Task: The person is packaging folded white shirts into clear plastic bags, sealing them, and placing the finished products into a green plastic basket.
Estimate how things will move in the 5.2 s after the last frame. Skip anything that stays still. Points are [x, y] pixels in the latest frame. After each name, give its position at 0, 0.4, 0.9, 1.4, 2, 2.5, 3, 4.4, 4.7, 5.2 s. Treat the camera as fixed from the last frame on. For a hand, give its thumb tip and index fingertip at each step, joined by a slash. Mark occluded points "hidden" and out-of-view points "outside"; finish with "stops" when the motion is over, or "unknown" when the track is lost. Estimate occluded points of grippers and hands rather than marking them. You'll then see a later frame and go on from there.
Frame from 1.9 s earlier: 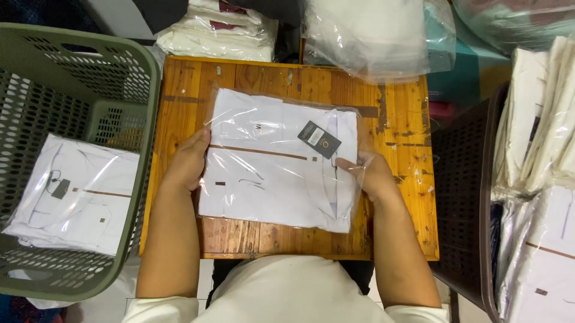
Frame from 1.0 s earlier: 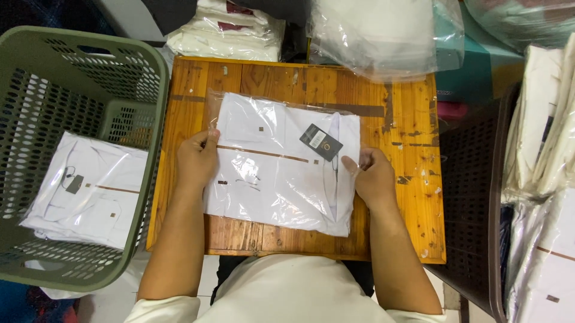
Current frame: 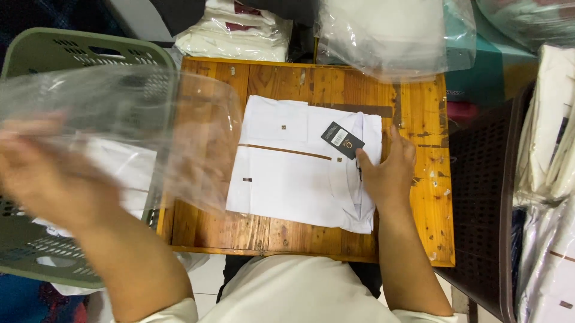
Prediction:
folded white shirt with brown stripe and black tag: [305, 163] [300, 153] stops
wrinkled clear plastic bag: [126, 139] [297, 152] [268, 190] [148, 260] [65, 265] [105, 250] [96, 256] hidden hidden hidden
left hand: [16, 139]/[39, 137] [267, 147]/[279, 150] [257, 207]/[265, 183] [142, 279]/[120, 257] [83, 284]/[63, 290] [136, 244]/[137, 241] [128, 270]/[127, 263] [148, 237]/[149, 238] [78, 270]/[80, 261] [116, 261]/[108, 255]
right hand: [359, 150]/[395, 127] [296, 198]/[317, 149] [255, 243]/[247, 218] [177, 285]/[155, 249] [134, 275]/[109, 261] [157, 260]/[157, 257] [156, 264]/[153, 260] [156, 258]/[157, 256] [139, 317]/outside [261, 201]/[256, 193]

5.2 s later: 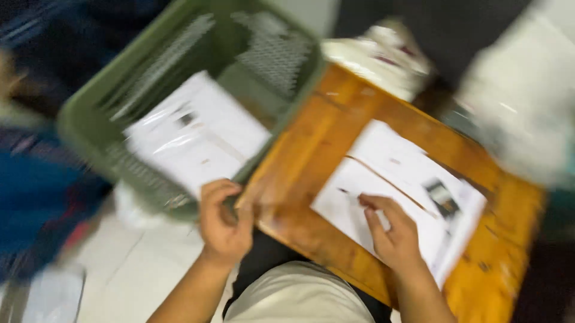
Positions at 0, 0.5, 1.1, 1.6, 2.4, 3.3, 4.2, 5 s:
folded white shirt with brown stripe and black tag: [400, 199] [400, 199] [400, 199] [400, 199] [400, 199] [396, 190] [384, 189] [382, 195]
smooth clear plastic bag: hidden hidden [519, 113] [498, 156] [439, 196] [479, 204] [489, 202] [493, 193]
left hand: [244, 200]/[239, 191] [387, 227]/[388, 191] [397, 222]/[406, 190] [409, 217]/[405, 187] [368, 190]/[368, 173] [376, 154]/[393, 138] [369, 190]/[348, 147] [356, 206]/[352, 203]
right hand: [368, 211]/[361, 201] [403, 221]/[416, 194] [486, 166]/[481, 166] [441, 204]/[434, 205] [384, 222]/[395, 203] [405, 220]/[415, 201] [432, 194]/[453, 182] [430, 187]/[437, 168]

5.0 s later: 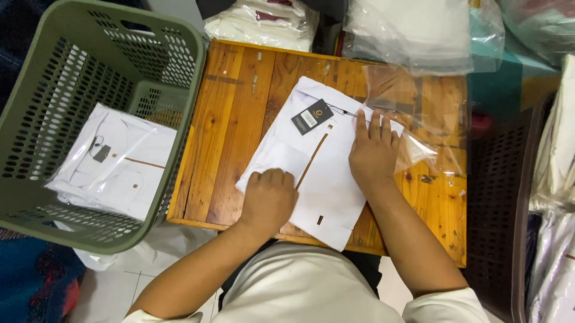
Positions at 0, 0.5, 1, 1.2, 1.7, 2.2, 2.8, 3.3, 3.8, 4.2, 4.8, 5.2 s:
folded white shirt with brown stripe and black tag: [319, 161] [322, 162] [302, 191] stops
smooth clear plastic bag: [416, 121] [420, 121] [372, 114] [328, 110] [284, 105] [304, 85] [301, 85] [299, 83] [300, 79] [293, 79] [298, 81] [303, 82]
left hand: [288, 185]/[284, 184] [270, 174]/[261, 143] [270, 218]/[247, 186] [284, 166]/[250, 127] [254, 142]/[258, 128] [292, 130]/[302, 113] [267, 110]/[274, 102] [254, 112]/[266, 111] [251, 105]/[260, 95] [247, 106]/[252, 95] [243, 116]/[247, 87] [252, 118]/[251, 92]
right hand: [358, 138]/[360, 115] [359, 138]/[360, 115] [318, 160]/[302, 142] [297, 185]/[279, 180] [338, 173]/[315, 162] [309, 128]/[302, 113] [337, 108]/[330, 102] [342, 110]/[335, 105] [341, 107]/[348, 88] [345, 107]/[350, 109] [353, 105]/[350, 101] [351, 104]/[348, 104]

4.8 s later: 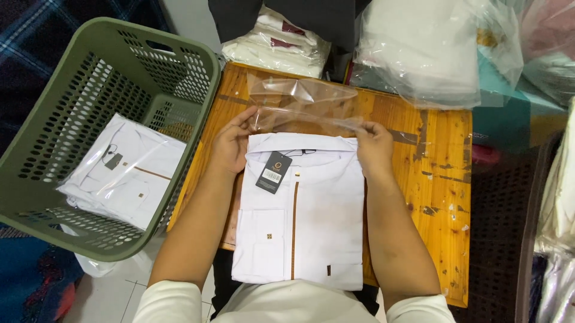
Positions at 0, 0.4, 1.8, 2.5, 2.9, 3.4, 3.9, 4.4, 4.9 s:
smooth clear plastic bag: [305, 106] [310, 107] [307, 102] [302, 104] [305, 102] [296, 105] [289, 99] stops
left hand: [250, 136]/[256, 109] [259, 138]/[259, 113] [246, 147]/[250, 121] [274, 149]/[258, 126] [277, 141]/[267, 116] [240, 139]/[242, 119] [238, 131]/[246, 130] [235, 132]/[240, 129] [240, 130]/[246, 130]
right hand: [357, 131]/[355, 127] [356, 130]/[352, 129] [356, 134]/[352, 132] [323, 145]/[339, 138] [327, 142]/[339, 131] [333, 145]/[345, 133] stops

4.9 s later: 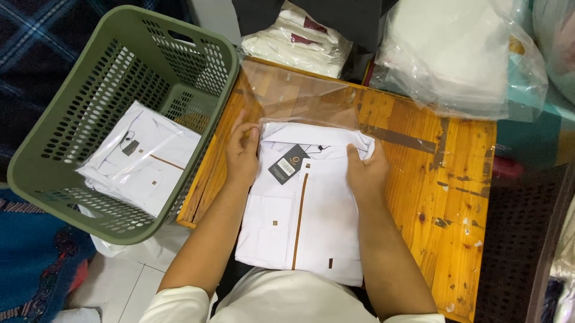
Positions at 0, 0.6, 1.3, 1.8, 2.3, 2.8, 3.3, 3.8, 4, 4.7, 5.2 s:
folded white shirt with brown stripe and black tag: [305, 201] [302, 200] [305, 195] [303, 194] [302, 197] [307, 204] [309, 208] [309, 209] [310, 208] [311, 209] [314, 211]
smooth clear plastic bag: [302, 97] [299, 97] [297, 94] [299, 95] [298, 97] [301, 102] [322, 103] [326, 92] [325, 91] [328, 100] [334, 97]
left hand: [254, 127]/[260, 127] [269, 130]/[267, 118] [257, 123]/[261, 121] [272, 127]/[286, 125] [276, 132]/[287, 128] [284, 152]/[290, 129] [278, 132]/[294, 134] [283, 131]/[286, 131] [297, 142]/[294, 136] [292, 161]/[293, 141] [277, 142]/[290, 142]
right hand: [350, 148]/[362, 139] [350, 147]/[360, 137] [351, 143]/[363, 133] [351, 144]/[361, 134] [338, 159]/[339, 145] [334, 168]/[337, 153] [351, 165]/[366, 158] [361, 166]/[365, 158] [363, 163]/[365, 154] [395, 142]/[388, 133] [345, 162]/[366, 141]

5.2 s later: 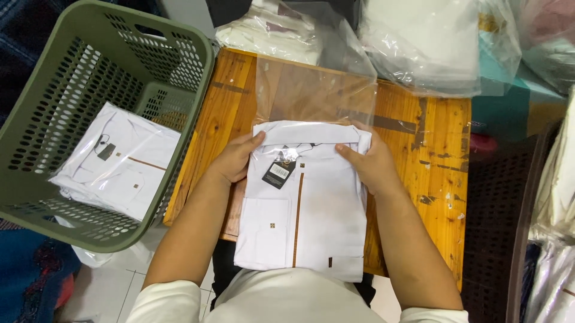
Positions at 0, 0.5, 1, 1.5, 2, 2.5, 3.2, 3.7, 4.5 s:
folded white shirt with brown stripe and black tag: [304, 198] [302, 197] [304, 196] [304, 199] [304, 198] [306, 197] [305, 205] [313, 164] [308, 186]
smooth clear plastic bag: [314, 83] [317, 89] [319, 90] [318, 91] [316, 95] [320, 95] [321, 103] [334, 72] [323, 102]
left hand: [261, 133]/[274, 132] [259, 165]/[259, 148] [251, 148]/[259, 149] [266, 143]/[269, 142] [268, 167]/[264, 150] [268, 145]/[279, 146] [264, 162]/[281, 159] [269, 105]/[293, 118] [267, 151]/[282, 158]
right hand: [330, 147]/[349, 125] [331, 145]/[356, 128] [327, 149]/[358, 130] [325, 153]/[355, 130] [327, 163]/[354, 137] [365, 147]/[356, 136] [344, 170]/[348, 162] [374, 133]/[365, 115] [361, 168]/[348, 162]

